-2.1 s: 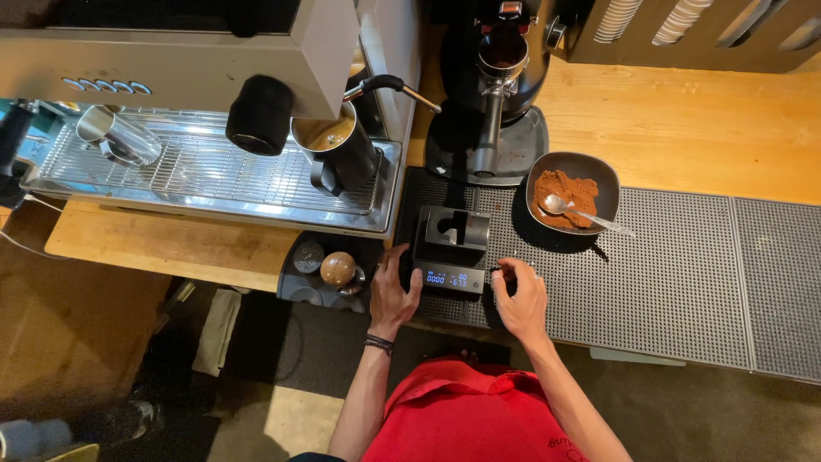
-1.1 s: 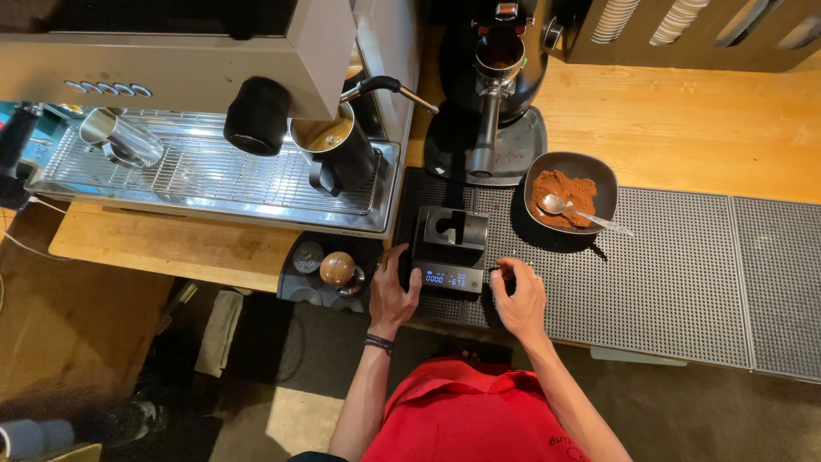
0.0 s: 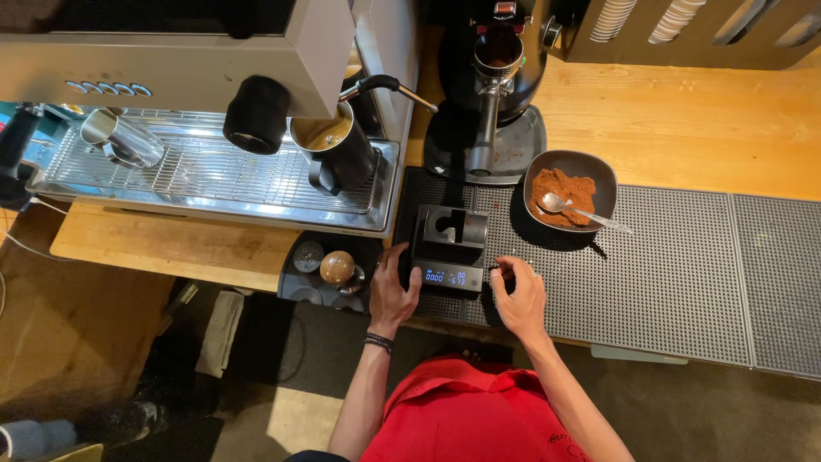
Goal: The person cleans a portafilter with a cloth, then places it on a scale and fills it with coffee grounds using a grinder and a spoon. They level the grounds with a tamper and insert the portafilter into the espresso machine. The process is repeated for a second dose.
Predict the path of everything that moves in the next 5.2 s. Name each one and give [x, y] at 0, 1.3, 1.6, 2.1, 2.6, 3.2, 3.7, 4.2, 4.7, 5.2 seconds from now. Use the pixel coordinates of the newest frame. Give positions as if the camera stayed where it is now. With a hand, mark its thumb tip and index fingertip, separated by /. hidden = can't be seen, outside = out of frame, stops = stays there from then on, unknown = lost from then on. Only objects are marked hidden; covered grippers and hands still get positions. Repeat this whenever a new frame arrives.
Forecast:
left hand: [415, 269]/[408, 244] [414, 268]/[407, 243] [415, 270]/[408, 244] [416, 269]/[408, 245] [416, 269]/[408, 244] [417, 273]/[409, 246] [408, 283]/[402, 251] [404, 265]/[407, 253] [416, 234]/[418, 221] [434, 212]/[434, 196]
right hand: [495, 270]/[497, 263] [495, 270]/[498, 264] [495, 269]/[497, 264] [495, 269]/[497, 264] [496, 268]/[498, 263] [496, 265]/[498, 261] [501, 264]/[502, 257] [478, 251]/[483, 244] [456, 197]/[473, 177] [454, 151]/[494, 130]

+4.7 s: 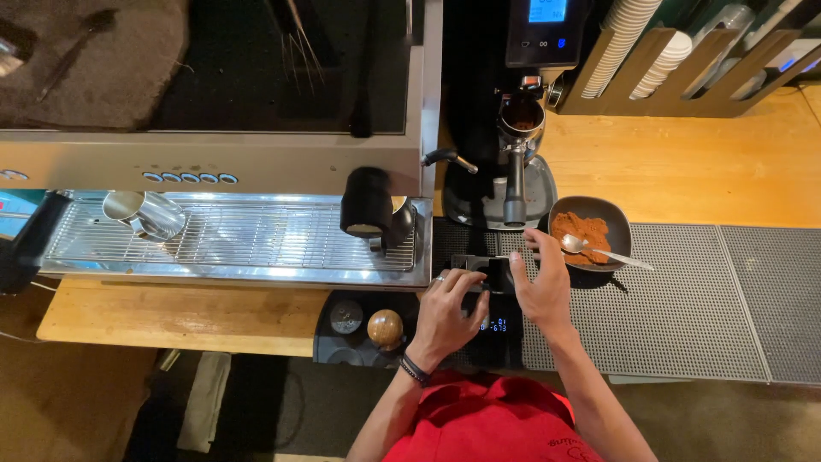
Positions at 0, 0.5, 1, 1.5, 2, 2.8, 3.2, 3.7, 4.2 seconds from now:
portafilter with black handle: [517, 150] [517, 152] [517, 151] [546, 246] [527, 272] [519, 279] [524, 280] stops
black dosing ring: [522, 115] [523, 114] [520, 115] [528, 215] [502, 259] [493, 264] stops
left hand: [485, 290]/[487, 278] [500, 268]/[499, 253] [505, 267]/[504, 253] [492, 288]/[494, 279] [491, 294]/[492, 292] [505, 286]/[501, 282] [516, 283]/[514, 278] [555, 280]/[554, 280] [555, 283]/[554, 282]
right hand: [515, 251]/[527, 231] [501, 206]/[531, 184] [510, 167]/[505, 174] [554, 261]/[550, 257] [548, 281]/[550, 273] [546, 273]/[548, 264] [575, 271]/[575, 264] [650, 264]/[689, 254] [624, 239]/[621, 235]

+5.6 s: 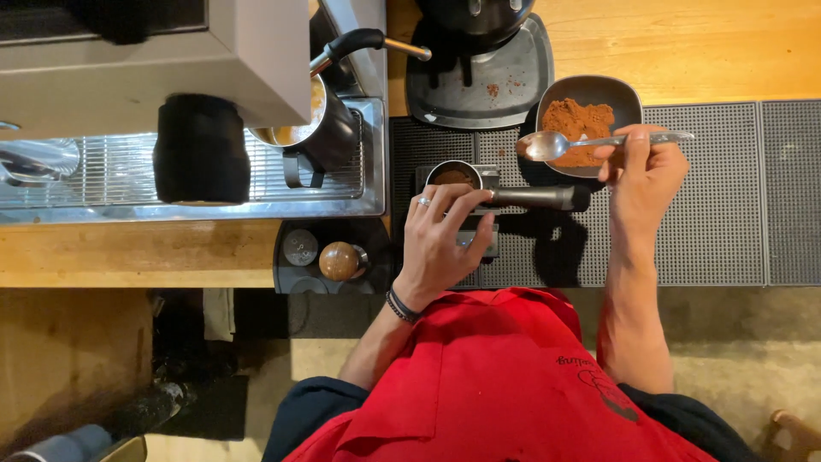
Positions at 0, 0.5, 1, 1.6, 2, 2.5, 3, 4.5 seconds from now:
portafilter with black handle: [498, 195] [498, 195] [498, 195] [498, 195] [484, 188] [464, 218] [334, 312] [316, 312]
metal spoon: [597, 141] [526, 168] [597, 152] [581, 150] stops
black dosing ring: [454, 181] [454, 181] [454, 181] [454, 181] [451, 185] [420, 201] [290, 294] [256, 321]
left hand: [490, 213]/[488, 196] [433, 212]/[433, 196] [440, 219]/[443, 214] [429, 222]/[430, 210] [434, 238]/[434, 224] [414, 305]/[411, 290] [276, 361]/[295, 357] [290, 329]/[303, 345]
right hand: [640, 128]/[616, 137] [555, 187]/[541, 177] [619, 156]/[616, 159] [591, 146]/[601, 135] [515, 221]/[530, 217] [471, 275]/[480, 276] [314, 360]/[316, 366] [267, 327]/[280, 284]

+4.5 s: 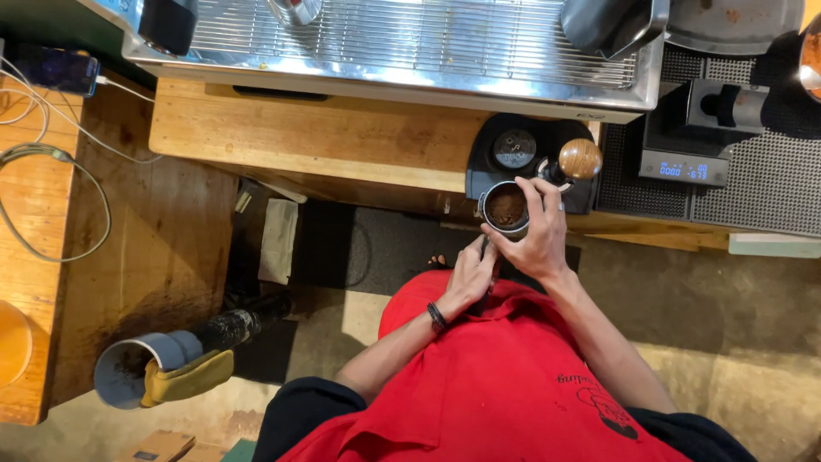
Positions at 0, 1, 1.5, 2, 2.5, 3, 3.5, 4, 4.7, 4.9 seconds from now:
black dosing ring: [508, 207] [443, 145] stops
round black coffee distributor: [514, 148] [514, 148] [507, 150] [507, 202] [502, 201] [502, 204] [501, 201] [506, 153] stops
tamper with wooden handle: [573, 163] [573, 163] [573, 163] [573, 163] [573, 163] [573, 163] [573, 163] [573, 163] [560, 175] [513, 198]
right hand: [485, 226]/[519, 177] [430, 167]/[449, 123] [493, 176]/[503, 132] [501, 226]/[495, 181] [491, 200]/[537, 196] [517, 229]/[491, 193] [490, 190]/[533, 194] [497, 177]/[502, 141] [548, 174]/[563, 164] [505, 198]/[512, 184]

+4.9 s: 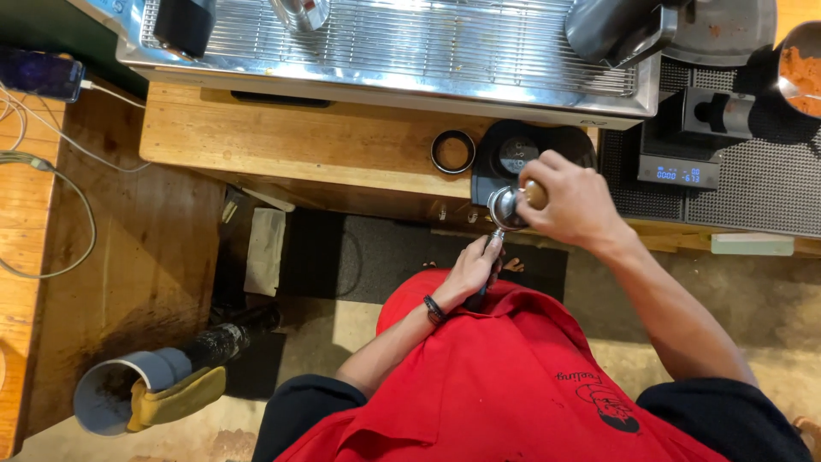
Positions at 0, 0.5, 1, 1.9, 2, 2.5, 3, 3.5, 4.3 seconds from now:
portafilter with black handle: [496, 236] [495, 235] [487, 239] [495, 234] [502, 233] [522, 238] [536, 243] [496, 249] [418, 166]
tamper with wooden handle: [523, 200] [509, 199] [491, 211] [517, 200] [547, 195] [582, 157] stops
left hand: [496, 237]/[502, 257] [493, 237]/[498, 256] [486, 233]/[493, 242] [494, 234]/[497, 251] [502, 240]/[509, 259] [524, 240]/[539, 254] [497, 201]/[492, 205] [531, 237]/[510, 220] [368, 91]/[377, 115]
right hand: [517, 199]/[524, 186] [481, 209]/[501, 184] [476, 229]/[483, 209] [519, 211]/[529, 188] [544, 200]/[559, 180] [596, 198]/[614, 176] [540, 276]/[539, 275] [483, 268]/[500, 281] [399, 197]/[402, 206]

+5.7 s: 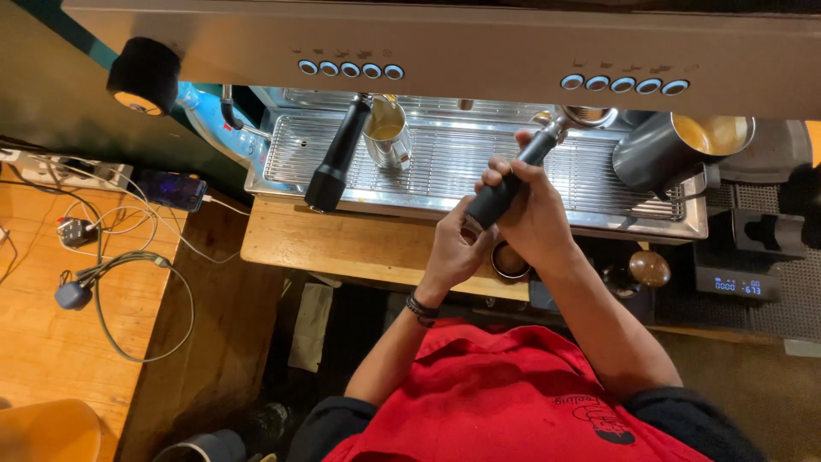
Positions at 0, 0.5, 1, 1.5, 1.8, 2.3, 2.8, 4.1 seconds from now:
portafilter with black handle: [545, 141] [532, 124] [544, 139] [563, 140] stops
small steel pitcher: [386, 133] [386, 133] [386, 133] [386, 133] [386, 133] [386, 133] [422, 142] [544, 142]
left hand: [494, 226]/[492, 208] [476, 240]/[475, 236] [501, 249]/[489, 240] [565, 262]/[550, 252] [610, 185]/[609, 148] [599, 227]/[590, 185] [412, 229]/[416, 219] [493, 223]/[491, 217]
right hand: [514, 161]/[512, 148] [505, 124]/[522, 109] [565, 138]/[521, 149] [582, 137]/[538, 163] [566, 159]/[525, 181] [412, 197]/[422, 165] [434, 171]/[432, 175] [565, 172]/[556, 184]

